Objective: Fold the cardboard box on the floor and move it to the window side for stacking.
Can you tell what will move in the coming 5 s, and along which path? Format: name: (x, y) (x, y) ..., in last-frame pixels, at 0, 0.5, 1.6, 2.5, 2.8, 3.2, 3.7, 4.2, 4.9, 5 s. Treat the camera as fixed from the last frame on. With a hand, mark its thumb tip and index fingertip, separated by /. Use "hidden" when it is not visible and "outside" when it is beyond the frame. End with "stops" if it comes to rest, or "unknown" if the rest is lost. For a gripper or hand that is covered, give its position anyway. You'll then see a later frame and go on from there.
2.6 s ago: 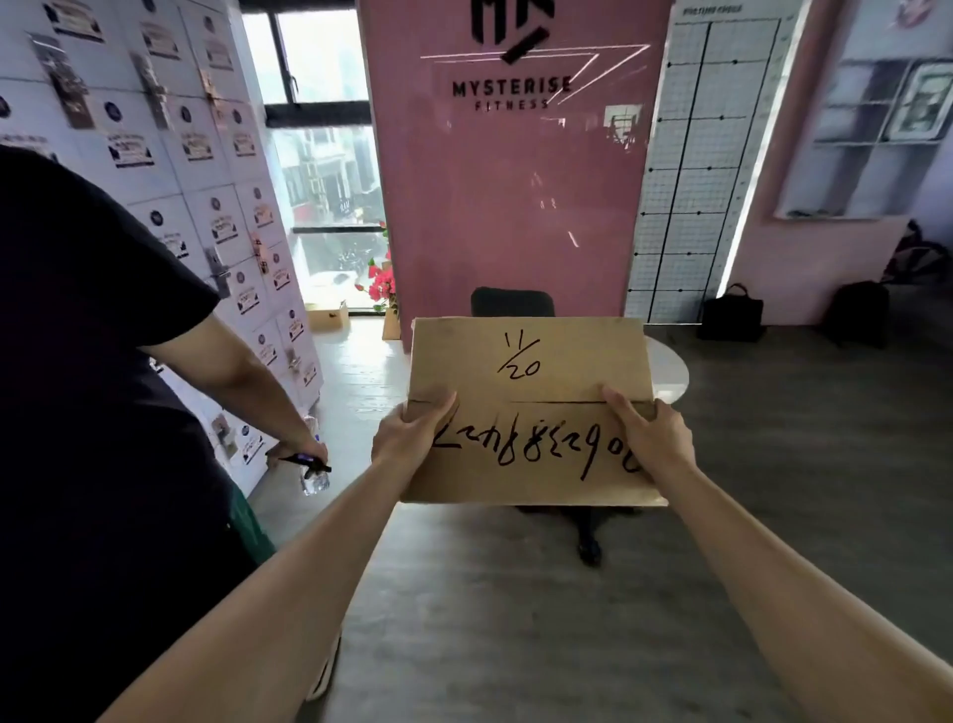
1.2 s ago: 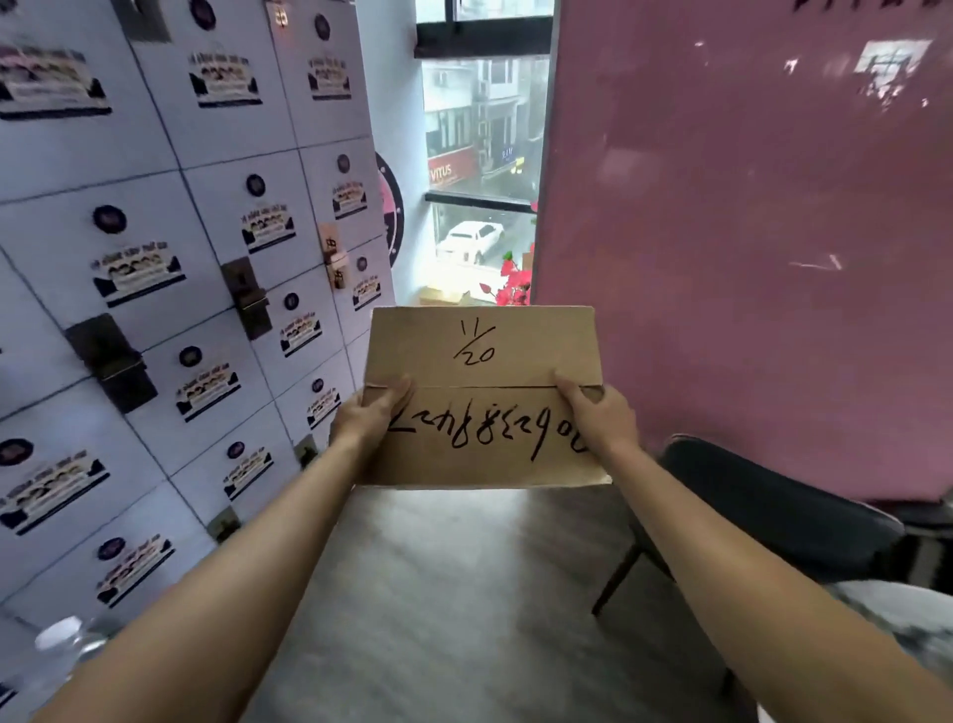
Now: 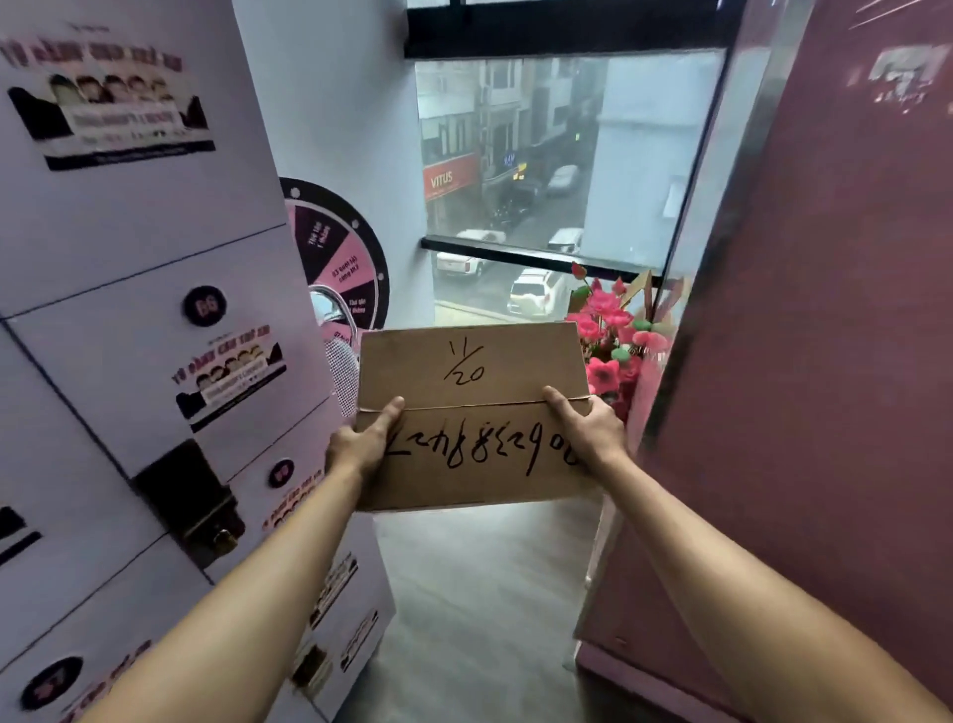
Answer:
cardboard box marked 11/20: (475, 413) (463, 306) (478, 257) (499, 310) (501, 338) (503, 367) (504, 379) stops
left hand: (397, 393)/(361, 413) (418, 285)/(403, 306) (458, 241)/(448, 254) (483, 300)/(474, 311) (486, 330)/(477, 340) (487, 359)/(479, 368) (491, 377)/(479, 368) (489, 382)/(489, 367) (490, 335)/(490, 325) (488, 323)/(488, 314)
right hand: (548, 384)/(566, 399) (503, 282)/(515, 302) (505, 250)/(510, 265) (518, 303)/(523, 317) (521, 333)/(525, 344) (522, 363)/(528, 374) (526, 379)/(532, 388) (521, 384)/(529, 389) (512, 336)/(527, 336) (509, 322)/(523, 322)

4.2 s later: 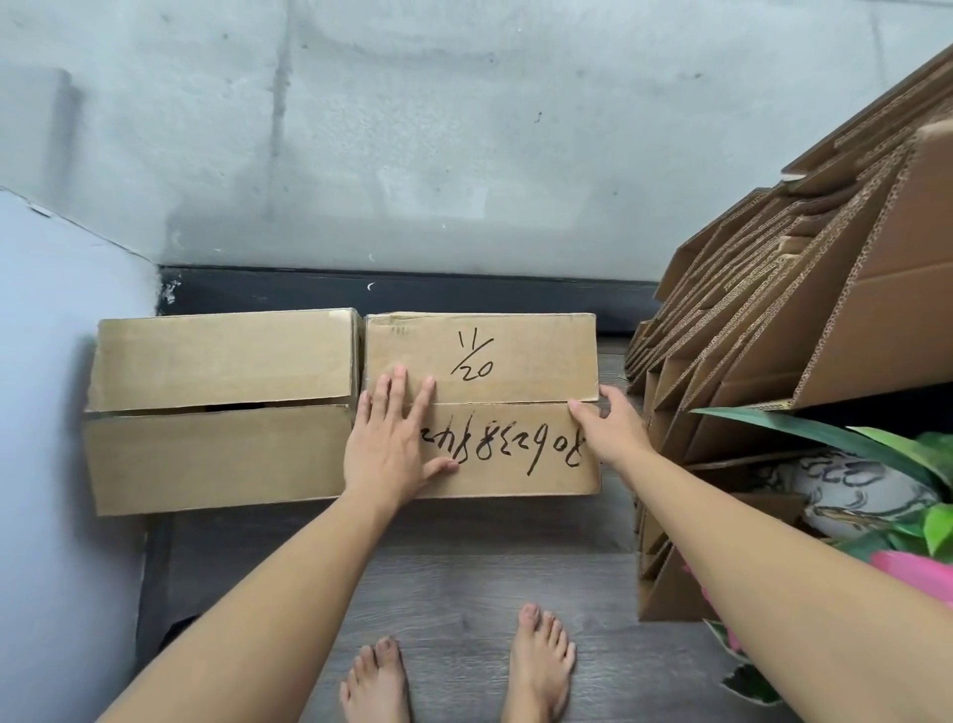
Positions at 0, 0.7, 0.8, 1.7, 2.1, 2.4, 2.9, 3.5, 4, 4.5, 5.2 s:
left hand: (460, 453)/(424, 368) (452, 478)/(390, 324) (440, 567)/(345, 337) unknown
right hand: (572, 399)/(594, 387) (638, 432)/(716, 347) (719, 493)/(814, 357) unknown

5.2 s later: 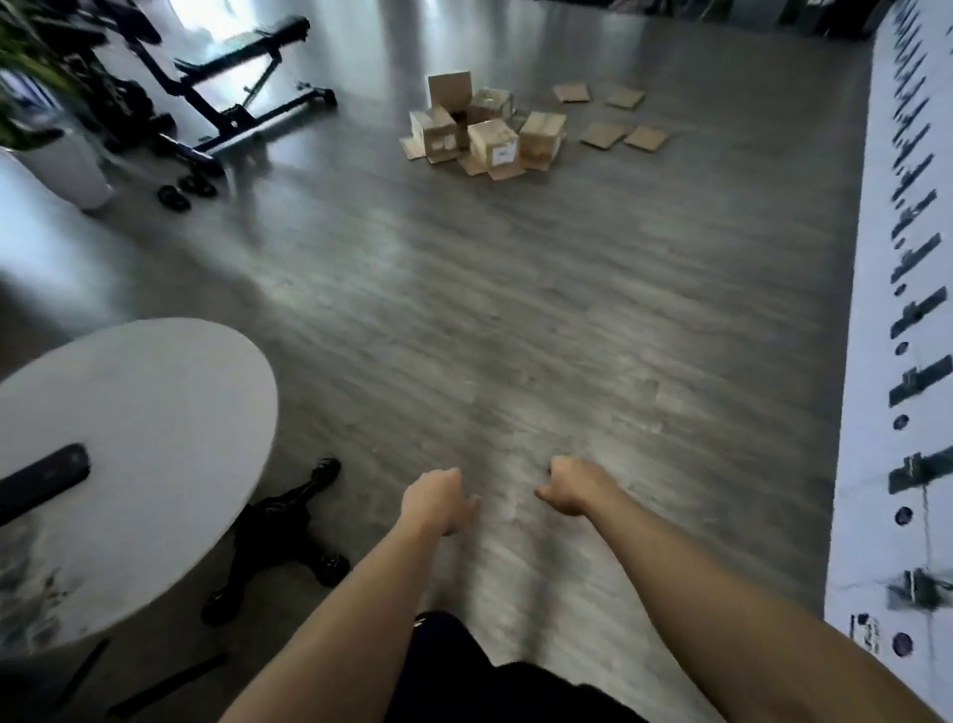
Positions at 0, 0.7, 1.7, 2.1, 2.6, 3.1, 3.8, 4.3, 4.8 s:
left hand: (477, 495)/(453, 489) (509, 262)/(498, 265) (524, 107)/(519, 114) (541, 88)/(536, 95) (578, 55)/(572, 63) (591, 26)/(585, 32) (595, 13)/(589, 19) (577, 12)/(572, 20) (564, 34)/(558, 42)
right hand: (535, 485)/(555, 479) (543, 270)/(557, 276) (554, 104)/(564, 111) (567, 90)/(575, 97) (596, 60)/(602, 66) (605, 33)/(611, 40) (604, 9)/(606, 13) (590, 7)/(591, 12) (576, 28)/(576, 33)

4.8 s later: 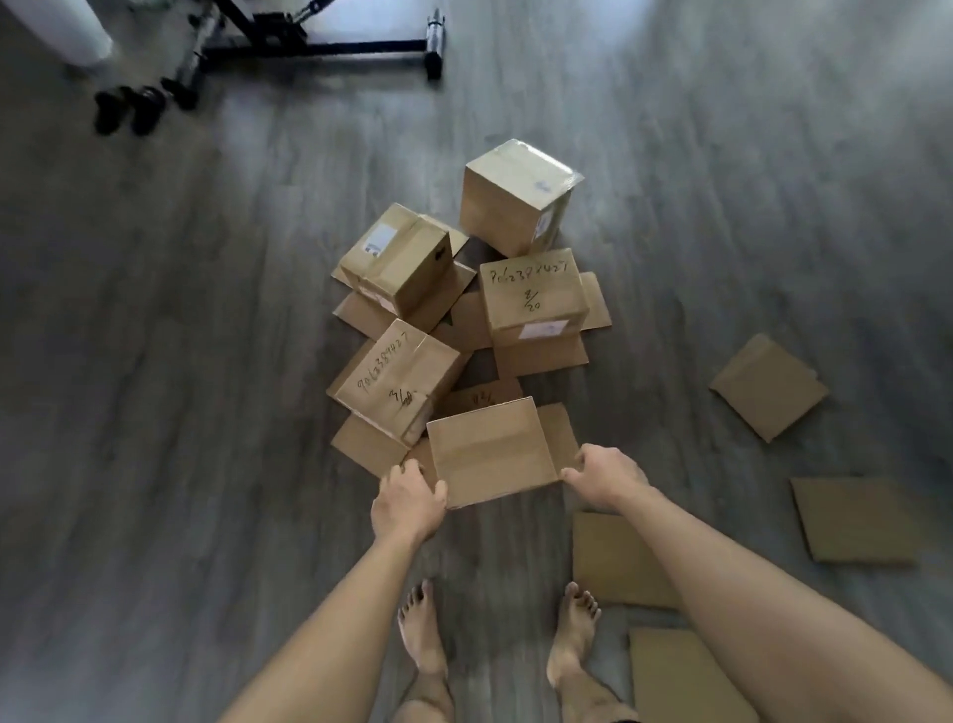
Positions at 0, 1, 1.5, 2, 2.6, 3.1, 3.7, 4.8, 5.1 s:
PICO cardboard box marked 2/20: (491, 450) (505, 441) (528, 441) (552, 399) (544, 408) (546, 413) (561, 388) (544, 409) (545, 420)
left hand: (441, 477)/(419, 472) (474, 439)/(450, 447) (500, 444)/(477, 435) (519, 420)/(494, 385) (503, 446)/(495, 427) (513, 408)/(501, 395) (515, 415)/(501, 387) (509, 440)/(503, 444) (525, 429)/(519, 413)
right hand: (563, 469)/(578, 464) (532, 421)/(553, 418) (555, 425)/(573, 422) (586, 412)/(606, 405) (571, 454)/(589, 434) (591, 411)/(590, 411) (602, 403)/(611, 401) (578, 463)/(593, 453) (581, 441)/(594, 438)

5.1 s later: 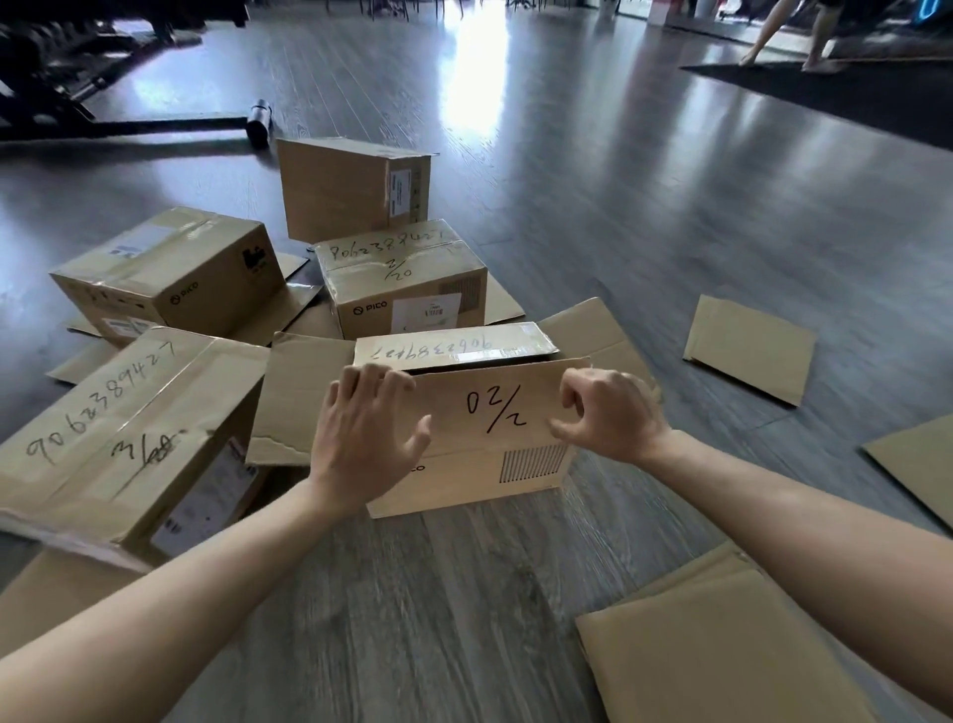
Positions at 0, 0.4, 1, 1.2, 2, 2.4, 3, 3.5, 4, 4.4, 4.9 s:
PICO cardboard box marked 2/20: (466, 425) (465, 425) (463, 435) (465, 436) (454, 450) (454, 446) stops
left hand: (423, 421)/(401, 385) (422, 395)/(396, 378) (456, 518)/(426, 442) (459, 521)/(423, 463) (448, 569)/(417, 498) (443, 565)/(416, 497) (424, 518)/(389, 464) (299, 387)/(239, 379) (453, 489)/(424, 417) (452, 498)/(426, 425) (455, 497)/(427, 422)
right hand: (547, 421)/(571, 401) (525, 392)/(545, 350) (501, 500)/(515, 434) (491, 470)/(510, 426) (440, 374)/(463, 316) (450, 383)/(470, 329) (474, 389)/(486, 334) (507, 398)/(514, 343) (533, 406)/(542, 353) (560, 392)/(578, 336) (546, 339)/(582, 279)

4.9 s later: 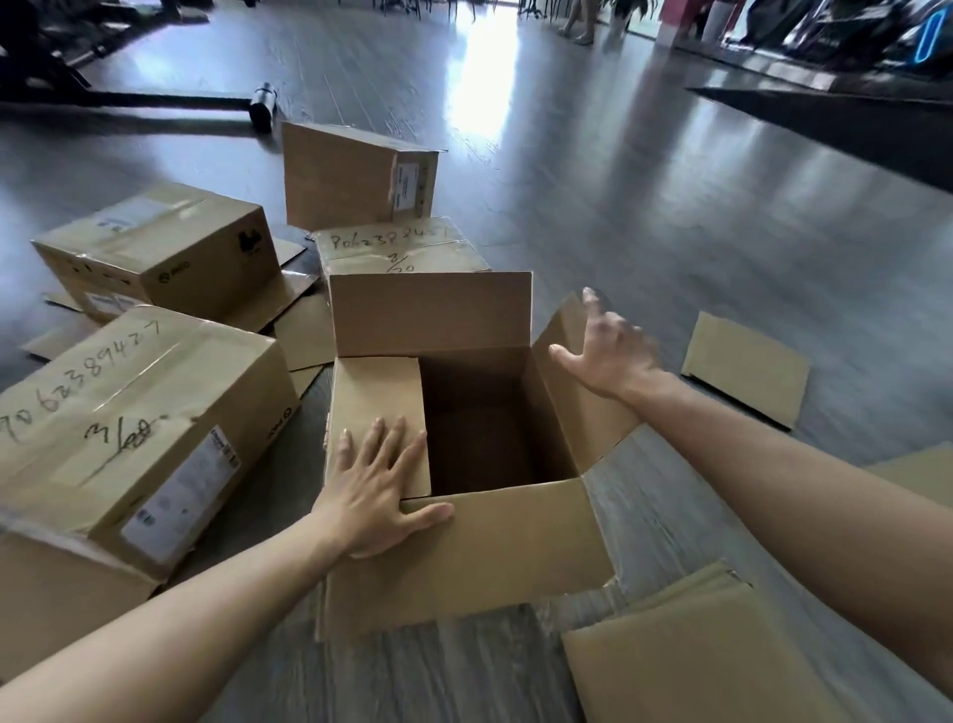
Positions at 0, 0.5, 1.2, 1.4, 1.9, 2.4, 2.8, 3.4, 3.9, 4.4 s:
left hand: (448, 503)/(422, 423) (448, 504)/(422, 425) (459, 424)/(423, 408) (442, 383)/(406, 352) (428, 436)/(396, 379) (404, 348)/(342, 315) (405, 317)/(323, 279) (444, 433)/(409, 379) (417, 423)/(404, 394) (382, 407)/(333, 439)
right hand: (551, 345)/(591, 286) (464, 561)/(467, 435) (497, 475)/(467, 425) (482, 422)/(482, 370) (471, 418)/(500, 369) (475, 419)/(501, 377) (475, 422)/(500, 387) (475, 437)/(483, 371) (488, 402)/(485, 384) (497, 396)/(528, 419)

